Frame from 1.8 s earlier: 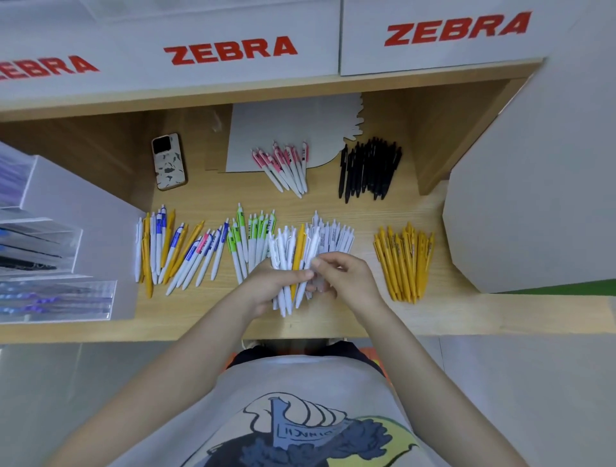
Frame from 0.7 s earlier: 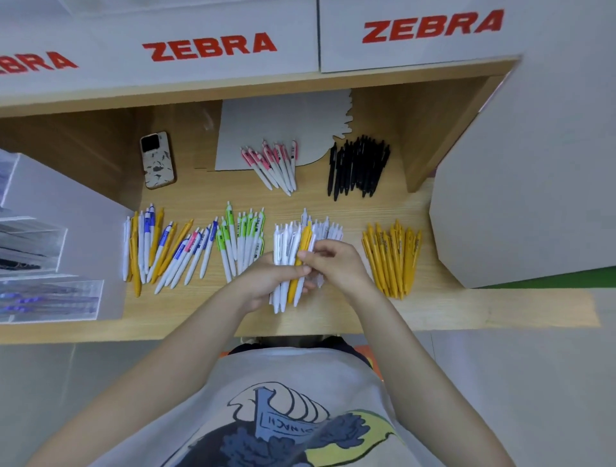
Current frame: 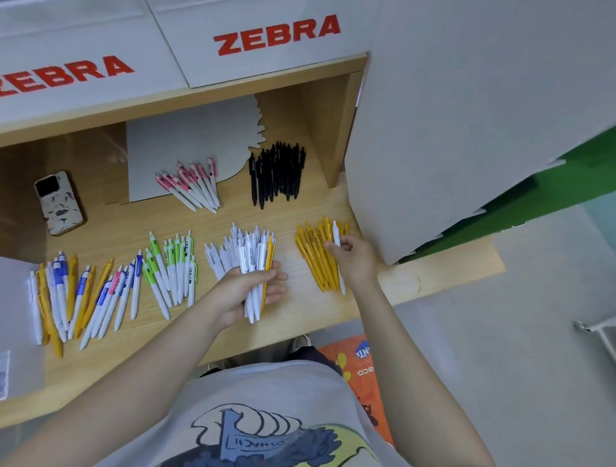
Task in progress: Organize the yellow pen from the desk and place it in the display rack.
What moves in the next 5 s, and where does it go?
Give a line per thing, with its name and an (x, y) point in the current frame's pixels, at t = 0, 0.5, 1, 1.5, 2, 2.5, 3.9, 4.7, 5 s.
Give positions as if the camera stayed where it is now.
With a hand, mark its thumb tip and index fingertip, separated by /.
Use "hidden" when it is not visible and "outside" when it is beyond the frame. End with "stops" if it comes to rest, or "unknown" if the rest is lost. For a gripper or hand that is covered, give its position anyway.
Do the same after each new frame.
bunch of white pens: (251, 272) (218, 284) (193, 295) (218, 274) (263, 268) (244, 265) (235, 264) (242, 263) (243, 261)
white pen: (339, 256) (299, 255) (255, 265) hidden hidden hidden hidden hidden hidden
yellow pen: (268, 269) (233, 278) (213, 284) (239, 262) (332, 253) hidden hidden hidden hidden
left hand: (276, 273)/(282, 268) (238, 270)/(246, 274) (214, 280)/(218, 280) (240, 263)/(241, 261) (279, 264)/(286, 257) (263, 262)/(267, 259) (235, 262)/(224, 258) (238, 262)/(211, 252) (236, 264)/(217, 252)
right hand: (327, 242)/(334, 254) (289, 236)/(292, 246) (241, 259)/(252, 245) (238, 282)/(248, 279) (329, 263)/(333, 259) (259, 260)/(263, 262) (239, 255)/(253, 249) (245, 265)/(275, 251) (246, 258)/(269, 243)

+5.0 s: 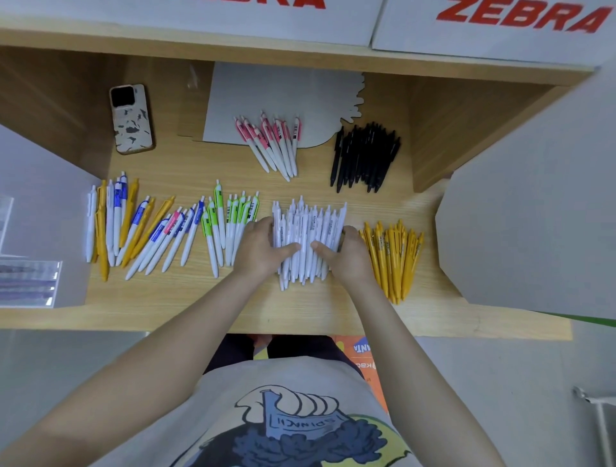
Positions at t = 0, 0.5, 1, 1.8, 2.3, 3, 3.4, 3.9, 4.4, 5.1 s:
bunch of white pens: (305, 243) (307, 242) (302, 230) stops
bunch of yellow pens: (148, 231) (148, 231) (148, 231) (148, 231) (142, 222) (134, 227) (115, 239) (94, 283) (91, 282) (102, 272)
left hand: (299, 244)/(280, 223) (301, 248)/(286, 231) (180, 239)/(162, 222) (143, 248)/(124, 217) (145, 255)/(133, 225) (144, 256)/(128, 225) (117, 239)/(133, 236) (94, 268)/(109, 265) (92, 264)/(104, 261) (100, 260)/(110, 254)
right hand: (312, 242)/(335, 231) (314, 250)/(342, 235) (214, 239)/(234, 229) (159, 224)/(183, 216) (137, 210)/(151, 191) (127, 204)/(133, 203) (110, 217)/(113, 215) (111, 241)/(128, 253) (117, 244)/(116, 261) (116, 222)/(120, 215)

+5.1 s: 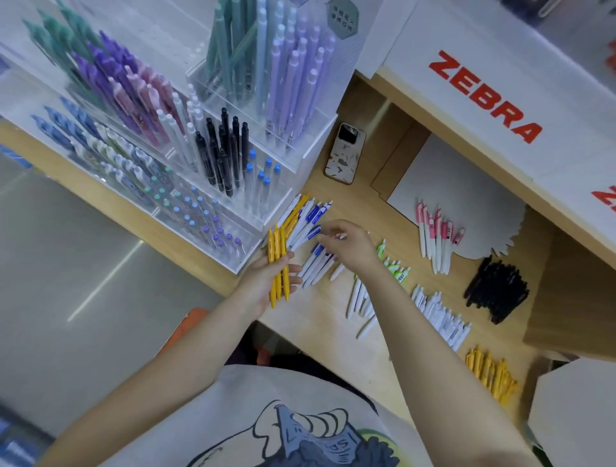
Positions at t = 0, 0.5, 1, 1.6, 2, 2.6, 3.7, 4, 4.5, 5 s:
bunch of yellow pens: (278, 265) (272, 271) (275, 272) (281, 272) (268, 278) (272, 280) (271, 275) (287, 271) (264, 291) (265, 288)
white pen: hidden (298, 224) (303, 234) (294, 270) (278, 274) (283, 276) (279, 274) (295, 275) (275, 298) (273, 291)
yellow pen: (294, 214) (294, 214) (294, 214) (294, 214) (289, 218) (315, 240) hidden hidden hidden hidden
white pen: (288, 210) (288, 210) (288, 210) (288, 210) (288, 210) hidden (307, 213) (312, 246) (274, 282) (270, 280)
left hand: (288, 257)/(295, 255) (283, 260)/(286, 260) (287, 263)/(290, 262) (299, 267)/(301, 264) (283, 271)/(285, 266) (287, 270)/(292, 267) (290, 277)/(287, 271) (306, 261)/(309, 261) (284, 282)/(285, 285) (281, 276)/(282, 275)
right hand: (319, 236)/(320, 231) (297, 224)/(314, 198) (320, 209)/(323, 211) (321, 222)/(324, 220) (297, 213)/(302, 198) (331, 209)/(334, 212) (328, 188)/(330, 186) (320, 221)/(321, 220) (297, 220)/(306, 196) (289, 215)/(298, 203)

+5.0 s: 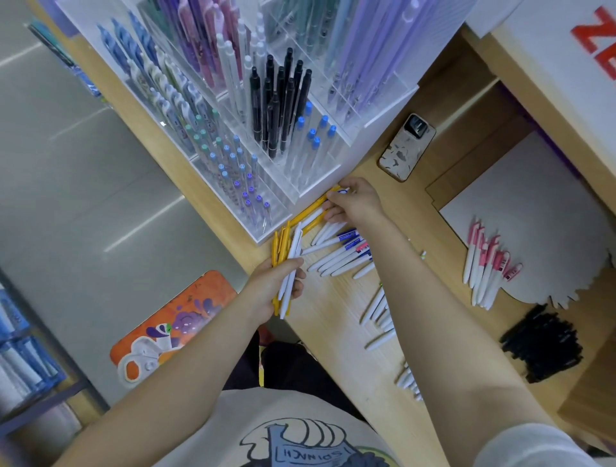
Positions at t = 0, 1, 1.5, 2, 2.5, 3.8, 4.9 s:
bunch of yellow pens: (283, 267) (290, 266) (285, 269) (284, 266) (304, 260) (305, 268) (285, 276)
white pen: (290, 272) (300, 275) (294, 279) (291, 276) (311, 271) (310, 281) hidden
white pen: (290, 260) (293, 258) (291, 260) (292, 255) (306, 253) (308, 249) (289, 257)
yellow pen: (314, 206) (339, 231) (304, 256) (298, 263) (318, 262) hidden hidden
yellow pen: (314, 221) (314, 221) (314, 221) (302, 229) (357, 211) hidden hidden
white pen with pink clip: (348, 254) (348, 254) (348, 254) (348, 254) (348, 254) (355, 258) (303, 289)
left hand: (302, 259)/(304, 259) (312, 253)/(316, 260) (311, 266)/(303, 261) (306, 264)/(305, 251) (328, 265)/(328, 259) (331, 272)/(328, 268) (310, 280)/(309, 277)
right hand: (329, 197)/(341, 188) (360, 197)/(365, 197) (328, 223)/(341, 210) (327, 222)/(332, 219) (394, 196)/(394, 197) (364, 236)/(377, 237) (362, 248)/(365, 261)

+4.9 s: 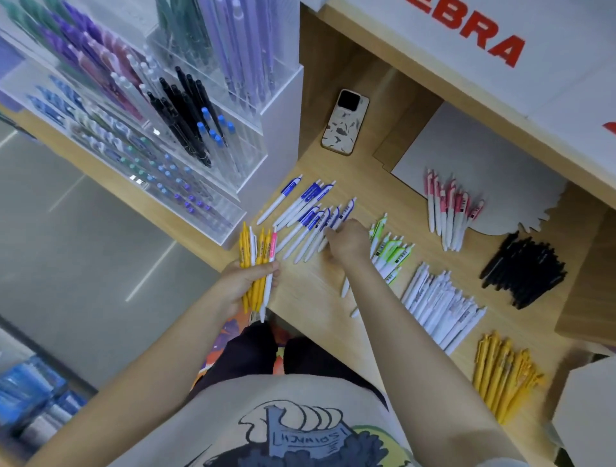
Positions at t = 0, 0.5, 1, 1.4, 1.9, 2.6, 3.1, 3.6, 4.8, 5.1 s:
bunch of yellow pens: (254, 269) (246, 260) (254, 255) (287, 257) (372, 267) (388, 254) (390, 259) (380, 264) (444, 323) (467, 349)
white pen: hidden hidden hidden hidden hidden hidden hidden (384, 283) (444, 345) (468, 365)
white pen: (253, 250) (244, 242) (253, 238) (289, 240) (377, 250) (388, 243) (390, 250) (381, 257) (452, 313) (475, 341)
white pen with pink clip: (269, 274) (262, 267) (272, 256) (307, 261) (407, 261) (459, 223) (455, 217) stops
bunch of blue-and-white pens: (318, 231) (293, 221) stops
yellow pen: hidden hidden hidden hidden hidden hidden (403, 262) (404, 269) (528, 395) (524, 398)
left hand: (278, 267)/(277, 264) (270, 257)/(270, 257) (276, 251)/(276, 244) (310, 262)/(311, 254) (396, 279)/(395, 274) (411, 254)/(408, 258) (413, 261)/(414, 259) (400, 269)/(406, 265) (469, 335)/(461, 336) (486, 366)/(480, 353)
right hand: (325, 226)/(332, 237) (293, 227)/(299, 239) (300, 235)/(302, 231) (306, 244)/(306, 254) (408, 269)/(401, 274) (473, 249)/(463, 249) (462, 235)/(450, 262) (394, 278)/(396, 284) (513, 392)/(521, 392) (517, 397)/(523, 395)

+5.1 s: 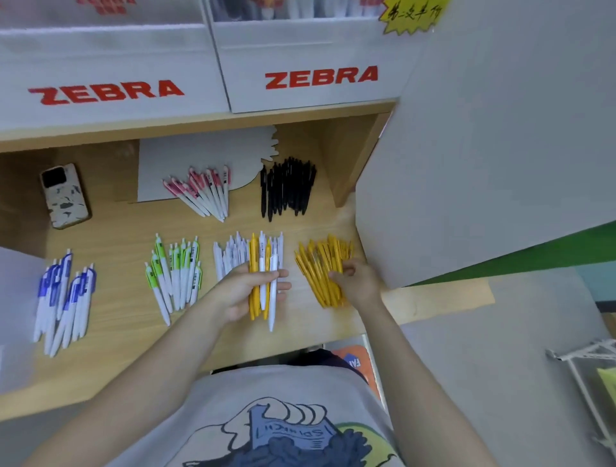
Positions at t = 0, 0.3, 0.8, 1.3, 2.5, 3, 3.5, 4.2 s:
bunch of yellow pens: (263, 276) (274, 273) (279, 274) (268, 278) (213, 284) (235, 285) (215, 289) (307, 273)
white pen: (273, 286) (286, 285) (299, 283) (296, 275) hidden hidden hidden hidden
white pen: (263, 267) (274, 264) (282, 266) (272, 270) (223, 271) (248, 270) (251, 272) hidden
yellow pen: hidden hidden hidden (278, 280) (236, 278) (255, 276) (260, 270) (317, 269)
left hand: (278, 276)/(280, 269) (292, 272)/(292, 267) (300, 269)/(300, 266) (284, 272)/(291, 267) (226, 279)/(233, 274) (250, 278)/(251, 277) (221, 286)/(228, 275) (308, 279)/(317, 273)
right hand: (332, 272)/(343, 265) (332, 275)/(347, 258) (335, 273)/(343, 266) (298, 288)/(301, 285) (235, 292)/(239, 288) (245, 289)/(248, 293) (251, 281)/(262, 287) (310, 278)/(310, 291)

